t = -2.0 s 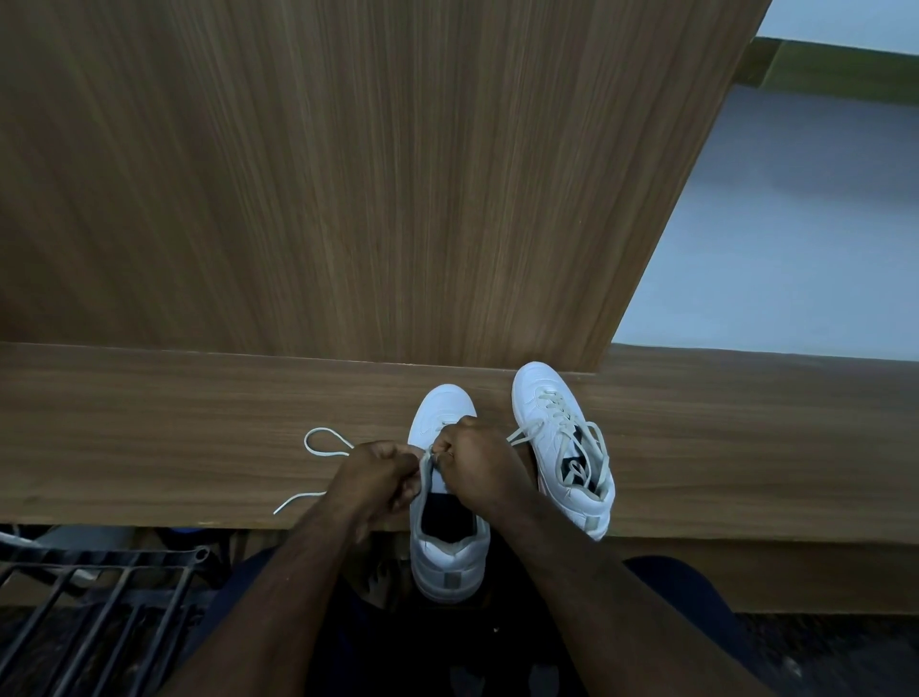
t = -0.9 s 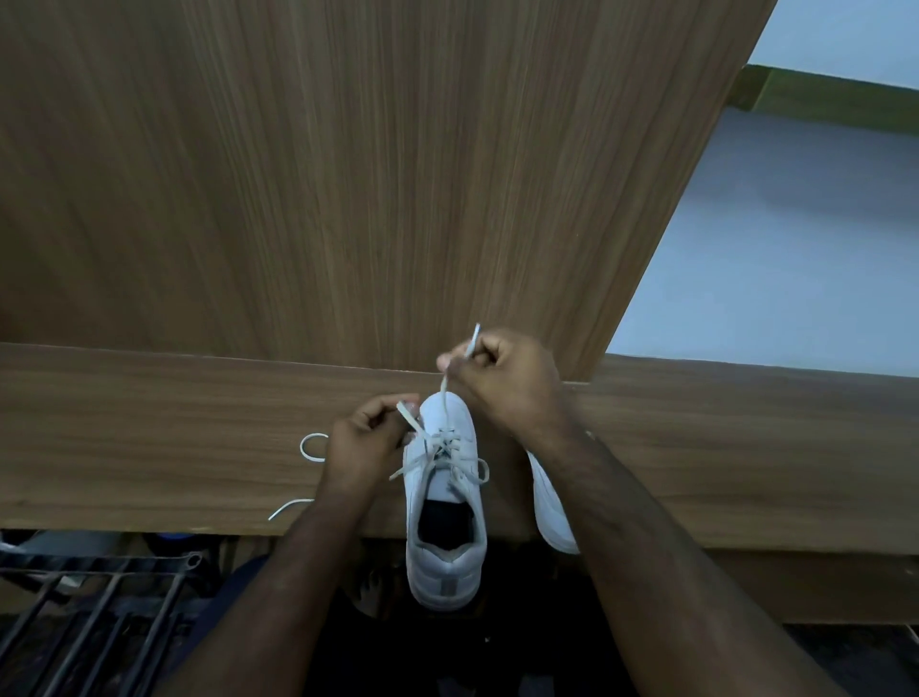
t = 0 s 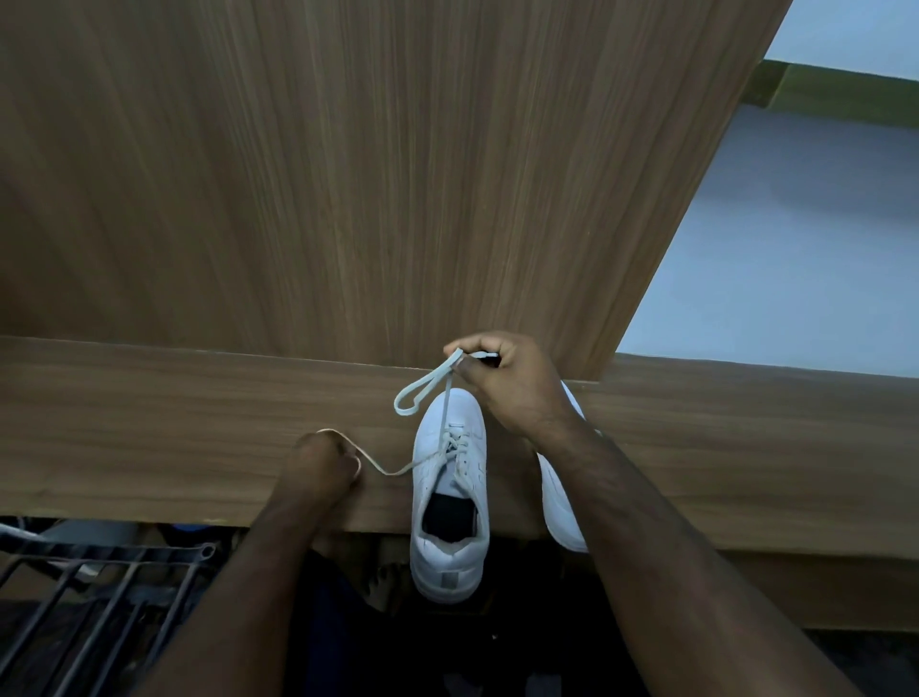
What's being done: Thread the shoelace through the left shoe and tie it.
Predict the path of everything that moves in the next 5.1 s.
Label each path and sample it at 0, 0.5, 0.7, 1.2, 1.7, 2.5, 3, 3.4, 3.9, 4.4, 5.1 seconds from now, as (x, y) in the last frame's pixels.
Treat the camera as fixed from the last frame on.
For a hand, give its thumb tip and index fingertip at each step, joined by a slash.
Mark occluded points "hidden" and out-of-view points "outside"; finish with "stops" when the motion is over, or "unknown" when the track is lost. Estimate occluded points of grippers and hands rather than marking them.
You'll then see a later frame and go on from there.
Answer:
white shoelace: (434, 420) (428, 430) (404, 424) (420, 433) (450, 448) (459, 454) (462, 451) (462, 452) (462, 451) (462, 455) (481, 442)
left hand: (353, 458)/(352, 468) (329, 471)/(323, 482) (345, 363)/(348, 362) (427, 369)/(443, 359) (449, 450)/(458, 439) (451, 466)/(449, 468) (463, 469)/(461, 467) (457, 467)/(447, 471) (458, 468)/(449, 473) (466, 465)/(461, 468) (470, 466)/(471, 450)
right hand: (456, 355)/(447, 351) (452, 367)/(442, 362) (427, 387)/(416, 381) (490, 431)/(475, 413) (475, 471)/(472, 475) (482, 470)/(470, 470) (483, 470)/(467, 466) (486, 470)/(467, 465) (485, 469)/(464, 464) (485, 465)/(472, 462) (531, 382)/(523, 381)

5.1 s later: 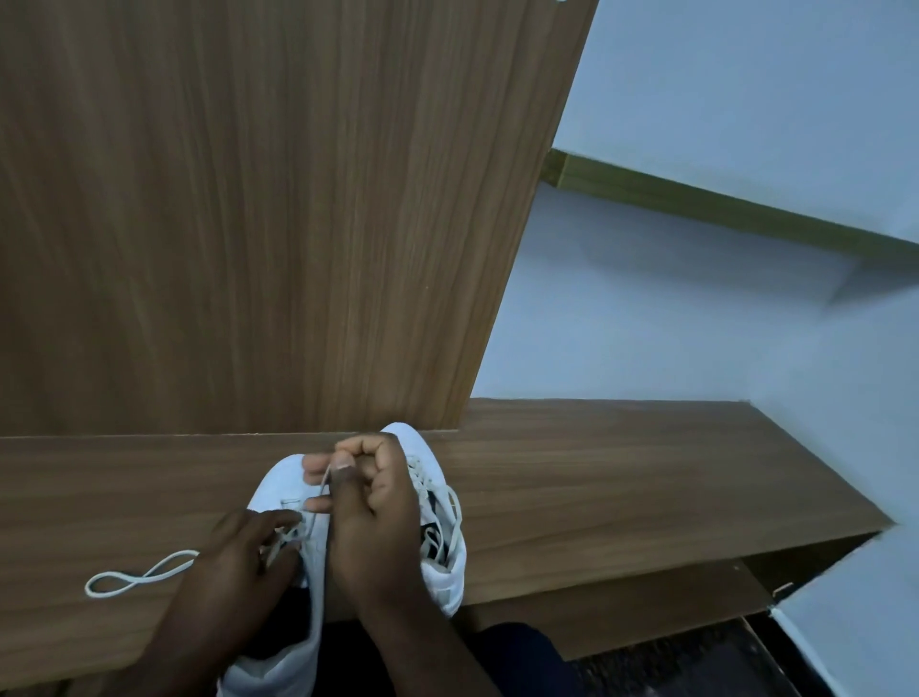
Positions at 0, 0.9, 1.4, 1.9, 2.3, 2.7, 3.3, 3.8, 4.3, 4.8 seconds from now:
white sneaker (left foot): (283, 582) (268, 599) (272, 591) (260, 590) (259, 590) (261, 585) (261, 586) (249, 593) stops
white shoelace: (299, 525) (289, 502) (292, 498) (305, 552) (273, 534) (270, 543) (270, 543) (244, 519) (189, 522) (251, 512)
left hand: (295, 551)/(300, 529) (303, 428)/(313, 414) (285, 577)/(261, 560) (240, 559)/(246, 560) (245, 552)/(245, 563) (239, 559)/(246, 557) (238, 552)/(250, 557) (223, 496)/(238, 507) (259, 542)/(253, 552) (237, 479)/(248, 475)
right hand: (346, 451)/(334, 452) (310, 465)/(301, 469) (319, 402)/(307, 401) (394, 337)/(383, 332) (297, 536)/(286, 542) (277, 551)/(274, 558) (268, 548)/(260, 555) (253, 527)/(250, 533) (191, 351)/(176, 351) (264, 466)/(245, 456)

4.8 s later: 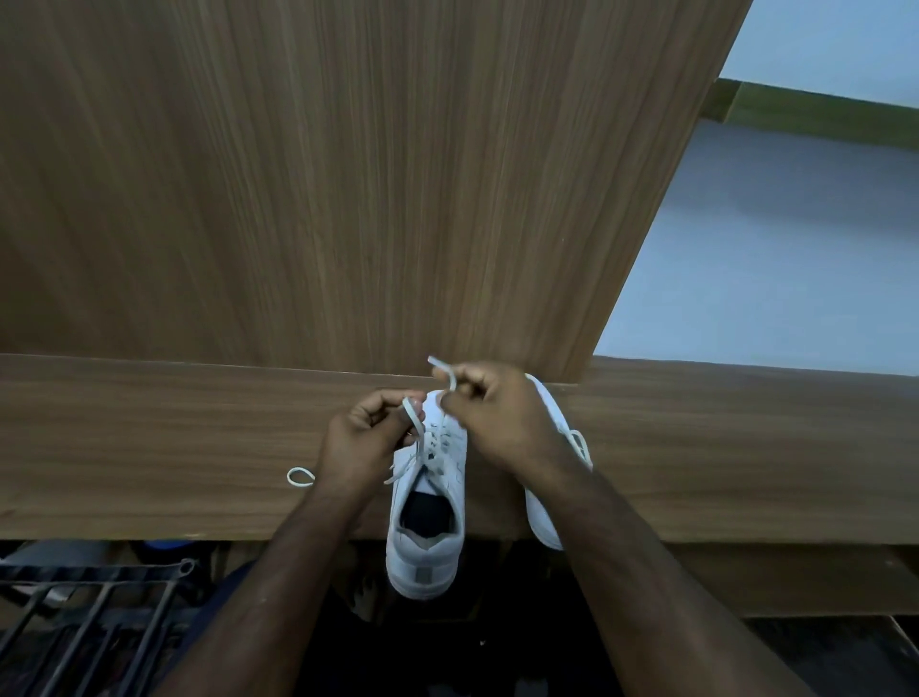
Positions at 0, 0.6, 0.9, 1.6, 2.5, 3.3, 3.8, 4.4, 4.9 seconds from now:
white sneaker (left foot): (428, 494) (428, 494) (428, 494) (428, 494) (451, 493) (450, 495) (449, 496) stops
white shoelace: (431, 428) (413, 459) (431, 460) (392, 463) (449, 458) (451, 464) (459, 459) (455, 462) (449, 462)
left hand: (416, 402)/(425, 399) (387, 421)/(394, 403) (371, 500)/(373, 498) (378, 331)/(385, 321) (444, 466)/(454, 463) (455, 471)/(461, 469) (447, 477)/(443, 445) (433, 470)/(427, 446) (432, 470)/(426, 446)
right hand: (442, 391)/(428, 381) (418, 435)/(426, 447) (462, 453)/(450, 448) (432, 445)/(420, 419) (467, 470)/(466, 473) (466, 475)/(461, 473) (498, 450)/(490, 445) (484, 457)/(485, 479) (467, 470)/(473, 482)

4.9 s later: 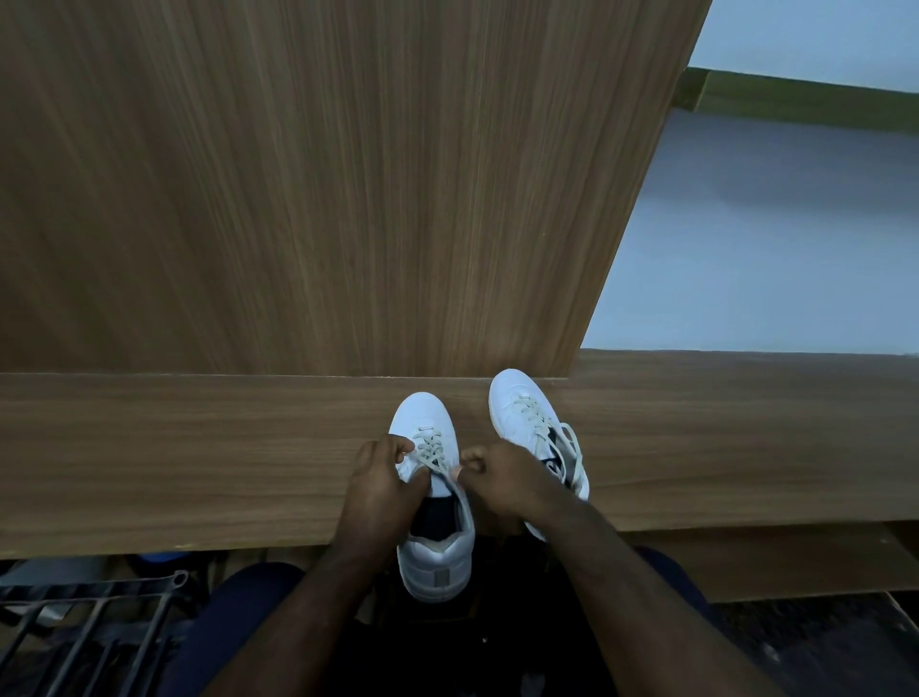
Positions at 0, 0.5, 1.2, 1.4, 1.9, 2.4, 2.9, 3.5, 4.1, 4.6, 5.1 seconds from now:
white shoelace: (438, 460) (456, 444) (431, 460) (431, 460) (430, 461) (428, 462) (418, 445) (430, 354) (420, 385) (427, 404) (447, 395)
left hand: (421, 469)/(414, 446) (418, 468)/(410, 446) (409, 485)/(405, 490) (408, 463)/(406, 476) (399, 459)/(397, 472) (371, 432)/(378, 428) (369, 344)/(383, 335) (411, 254)/(432, 251) (443, 299)/(440, 293) (451, 321)/(444, 318) (422, 292)/(430, 293)
right hand: (455, 467)/(463, 479) (524, 359)/(515, 373) (460, 462)/(456, 473) (466, 461)/(463, 476) (471, 464)/(467, 479) (479, 459)/(472, 463) (495, 379)/(475, 375) (444, 142)/(428, 133) (429, 309)/(429, 260) (451, 340)/(441, 292) (483, 247)/(461, 245)

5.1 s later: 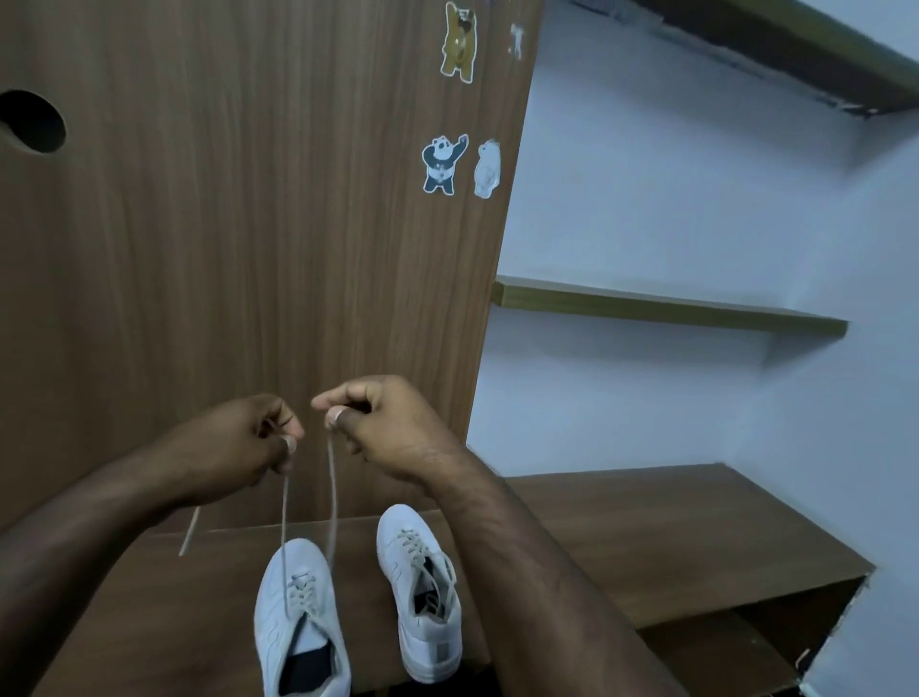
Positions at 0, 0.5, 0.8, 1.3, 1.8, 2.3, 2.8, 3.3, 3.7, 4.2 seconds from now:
white shoelace: (304, 525) (309, 501) (298, 516) (275, 533) (263, 577) (353, 514) (343, 550) (320, 600) stops
left hand: (290, 443)/(297, 444) (295, 413)/(327, 406) (319, 402)/(310, 425) (309, 427)/(322, 441) (317, 462)/(318, 482) (362, 516)/(371, 547) (333, 533)/(346, 543) (313, 585)/(320, 585) (306, 598)/(331, 585) (298, 591)/(319, 589)
right hand: (333, 410)/(319, 409) (325, 385)/(317, 387) (303, 402)/(313, 391) (323, 411)/(326, 413) (319, 470)/(309, 478) (363, 452)/(344, 455) (349, 517)/(325, 528) (334, 591)/(326, 623) (322, 587)/(304, 596) (326, 577)/(302, 591)

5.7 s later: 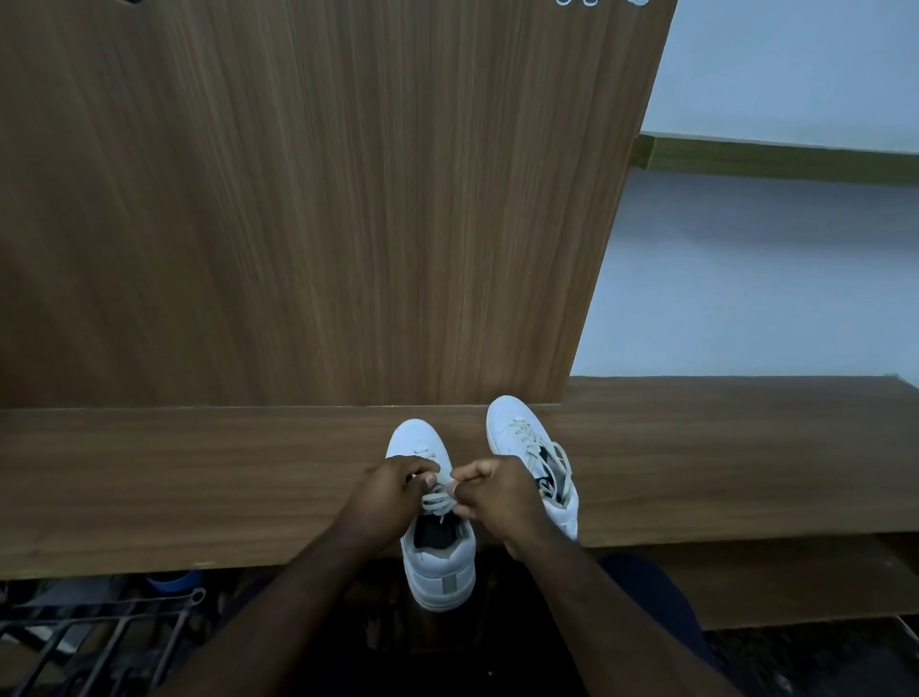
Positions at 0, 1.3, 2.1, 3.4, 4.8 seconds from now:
white sneaker (left foot): (432, 514) (430, 514) (404, 473) (399, 480) (399, 480)
white shoelace: (438, 497) (432, 489) (405, 470) stops
white sneaker (right foot): (534, 467) (534, 467) (534, 467) (475, 479) (483, 518)
white shoelace: (541, 454) (541, 454) (541, 454) (489, 439) (506, 389)
left hand: (429, 476)/(442, 474) (426, 510)/(418, 494) (383, 478)/(371, 488) (473, 460)/(470, 409) (522, 378)/(532, 378)
right hand: (448, 486)/(451, 480) (441, 516)/(446, 531) (429, 492)/(426, 482) (501, 406)/(490, 396) (542, 355)/(539, 368)

